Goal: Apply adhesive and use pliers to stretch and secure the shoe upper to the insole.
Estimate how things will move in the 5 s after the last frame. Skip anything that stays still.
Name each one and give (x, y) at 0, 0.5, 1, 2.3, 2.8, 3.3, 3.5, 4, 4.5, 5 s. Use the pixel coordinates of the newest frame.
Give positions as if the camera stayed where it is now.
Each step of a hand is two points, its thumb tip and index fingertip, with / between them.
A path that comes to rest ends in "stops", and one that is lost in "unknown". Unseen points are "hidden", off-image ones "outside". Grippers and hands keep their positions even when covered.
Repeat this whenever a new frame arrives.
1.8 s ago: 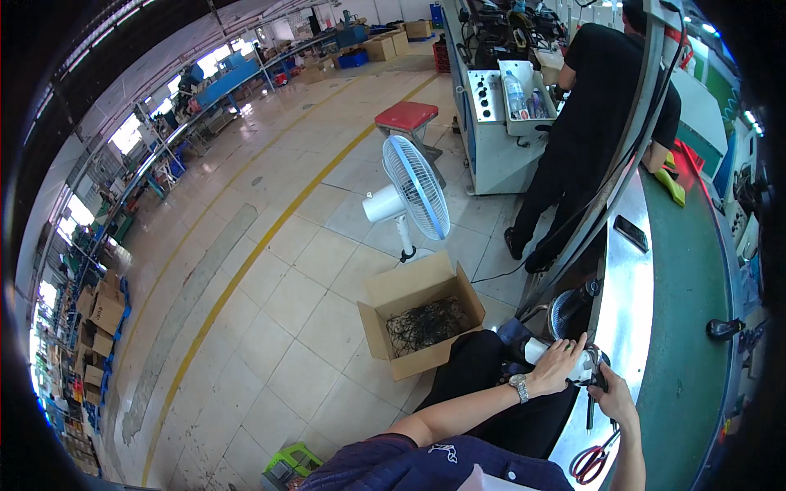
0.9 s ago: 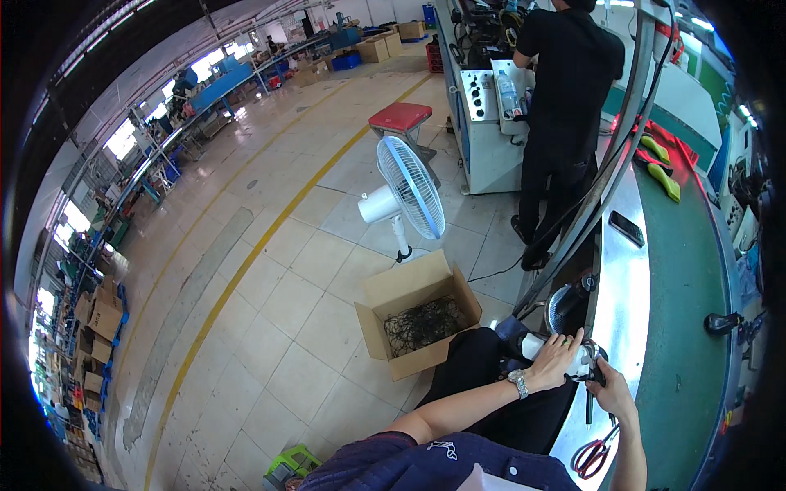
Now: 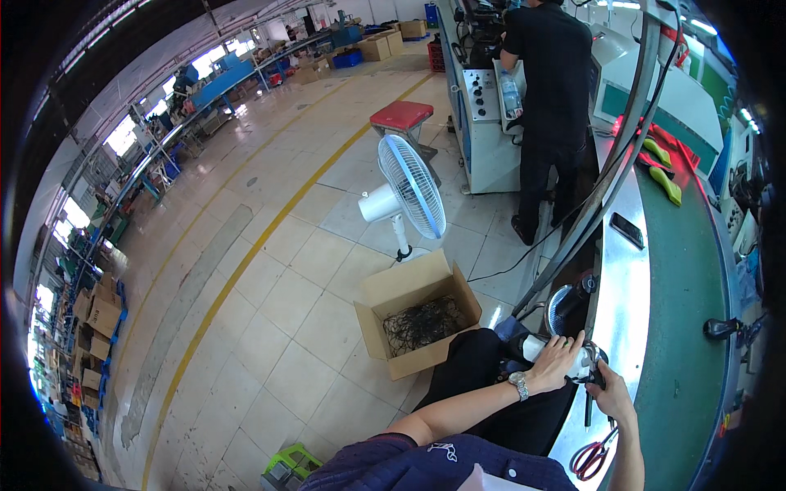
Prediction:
green-handled lasting pliers: (591, 382) (592, 383) (589, 373) (599, 382) (604, 369) (602, 362) (600, 367) (602, 376) (603, 353) (589, 363)
left hand: (560, 380)/(579, 329) (560, 380)/(580, 329) (560, 373)/(575, 314) (556, 383)/(572, 351) (561, 384)/(576, 353) (555, 377)/(568, 349) (558, 375)/(570, 346) (564, 380)/(575, 349) (564, 376)/(572, 345) (562, 367)/(566, 341)
right hand: (589, 390)/(599, 362) (590, 389)/(598, 364) (586, 379)/(591, 352) (597, 390)/(602, 355) (593, 375)/(606, 345) (598, 361)/(609, 335) (598, 363)/(606, 339) (600, 370)/(613, 348) (595, 361)/(605, 335) (582, 371)/(592, 344)

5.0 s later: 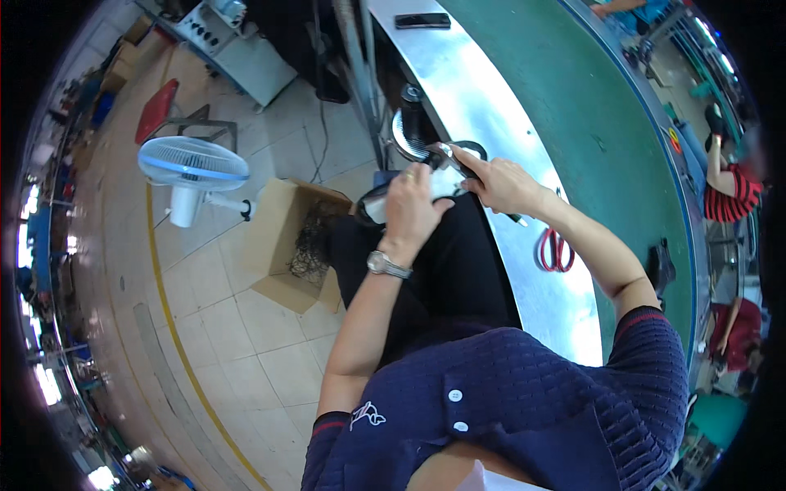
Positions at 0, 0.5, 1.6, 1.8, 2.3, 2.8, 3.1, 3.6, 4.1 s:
black ankle boot with white insole: (420, 191) (431, 196) (427, 189) (423, 191) (416, 185) (424, 186) (423, 186) (425, 222) (393, 268)
green-handled lasting pliers: (473, 176) (469, 216) (448, 194) (440, 188) (409, 186) (425, 197) (427, 188) (470, 200) (423, 279)
left hand: (447, 199)/(428, 172) (424, 219)/(413, 175) (426, 207)/(420, 189) (430, 210)/(419, 186) (392, 217)/(380, 187) (406, 221)/(393, 197) (408, 219)/(391, 185) (430, 260)/(374, 220) (369, 287)/(370, 283)
right hand: (471, 189)/(460, 155) (463, 219)/(449, 198) (447, 198)/(431, 155) (443, 203)/(429, 160) (421, 201)/(407, 157) (427, 205)/(412, 161) (432, 200)/(421, 163) (473, 213)/(454, 184) (439, 291)/(409, 265)

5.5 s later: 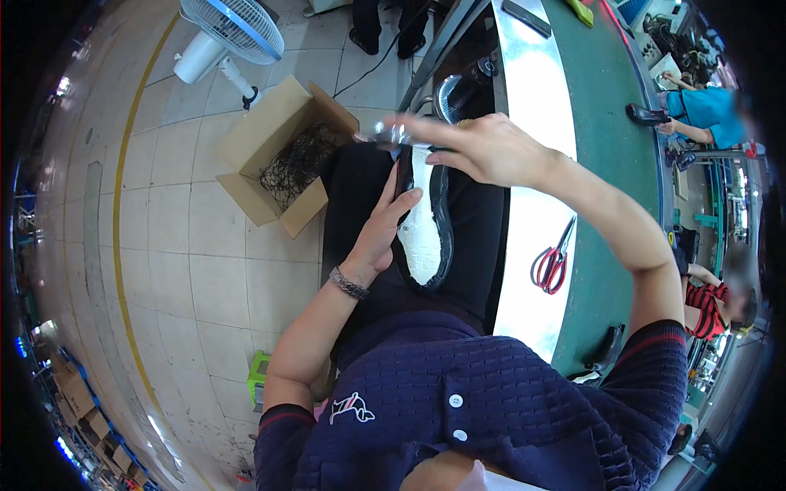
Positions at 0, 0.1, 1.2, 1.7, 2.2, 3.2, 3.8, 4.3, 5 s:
green-handled lasting pliers: (430, 141) (444, 145) (444, 185) (435, 204) (445, 228) (435, 213) (435, 217) (458, 233) (449, 253)
right hand: (437, 161)/(400, 115) (440, 159)/(402, 122) (446, 197)/(415, 158) (443, 220)/(415, 173) (476, 232)/(407, 239) (447, 233)/(404, 195) (449, 233)/(409, 193) (488, 233)/(433, 222) (479, 261)/(418, 235)

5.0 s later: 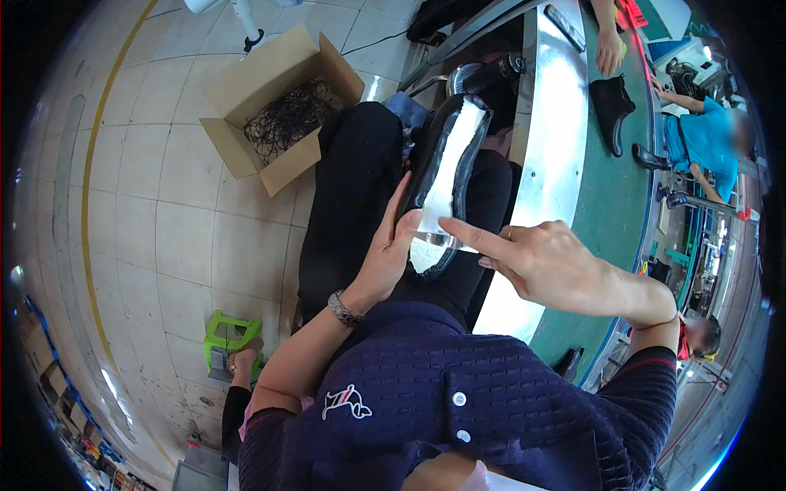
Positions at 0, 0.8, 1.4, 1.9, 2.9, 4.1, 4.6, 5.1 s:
black ankle boot with white insole: (445, 184) (427, 176) (421, 182) (423, 199) (406, 251) (469, 203) (491, 221) (490, 230)
green-handled lasting pliers: (469, 248) (447, 277) (512, 203) (524, 281) (489, 301) (533, 280) stops
left hand: (417, 215)/(407, 177) (436, 268)/(432, 242) (447, 180)/(434, 149) (437, 276)/(431, 164) (469, 239)/(445, 193) (567, 302)/(554, 260) (561, 228)/(563, 179) (558, 212)/(552, 180)
right hand: (495, 261)/(443, 222) (461, 271)/(410, 250) (489, 225)/(499, 173) (504, 283)/(500, 268) (471, 306)/(483, 315) (535, 219)/(526, 186) (569, 225)/(545, 188) (543, 233)/(540, 194)

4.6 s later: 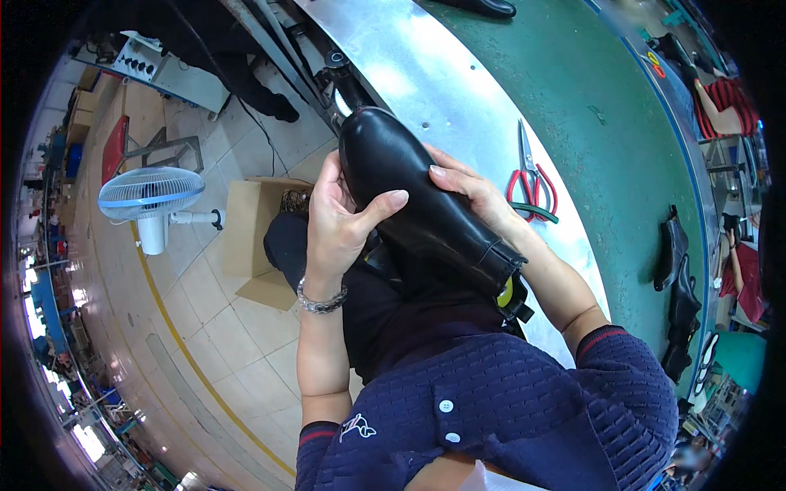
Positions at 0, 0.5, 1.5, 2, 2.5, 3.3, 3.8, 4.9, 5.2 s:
black ankle boot with white insole: (424, 206) (431, 214) (639, 218) stops
black ankle boot with white insole: (476, 5) (476, 5) (476, 5) (476, 5) (476, 5) (476, 5) (474, 2) (399, 187) (382, 212)
left hand: (406, 193)/(375, 146) (418, 164)/(389, 145) (434, 154)/(429, 143) (424, 105)/(408, 84) (423, 103)/(407, 82) (433, 115)/(419, 94) (451, 121)/(435, 96) (409, 251)/(365, 170) (401, 273)/(350, 204)
right hand: (431, 167)/(406, 149) (428, 196)/(419, 152) (553, 197)/(558, 182) (531, 199)/(541, 189) (675, 326)/(668, 282) (600, 53)/(574, 54) outside (386, 100)/(389, 111) (371, 155)/(360, 145)

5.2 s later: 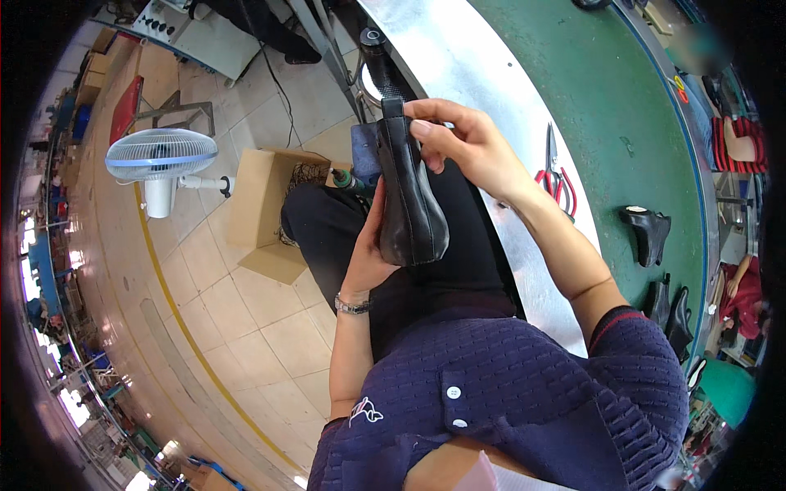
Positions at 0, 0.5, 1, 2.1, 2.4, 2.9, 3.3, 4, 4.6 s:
black ankle boot with white insole: (409, 190) (394, 193) (403, 190) (394, 174) (400, 188) (373, 202) (437, 199) (453, 203) (424, 192)
left hand: (423, 252)/(378, 178) (387, 184)/(376, 161) (378, 153)/(391, 159) (391, 180)/(376, 162) (386, 197)/(378, 176) (319, 200)/(380, 176) (448, 224)/(390, 151) (460, 217)/(425, 183) (426, 192)/(423, 164)
right hand: (415, 130)/(402, 119) (416, 204)/(424, 175) (433, 175)/(429, 188) (419, 196)/(431, 170) (436, 214)/(430, 186) (430, 236)/(416, 217) (489, 202)/(481, 196) (482, 220)/(477, 202) (458, 217)/(455, 178)

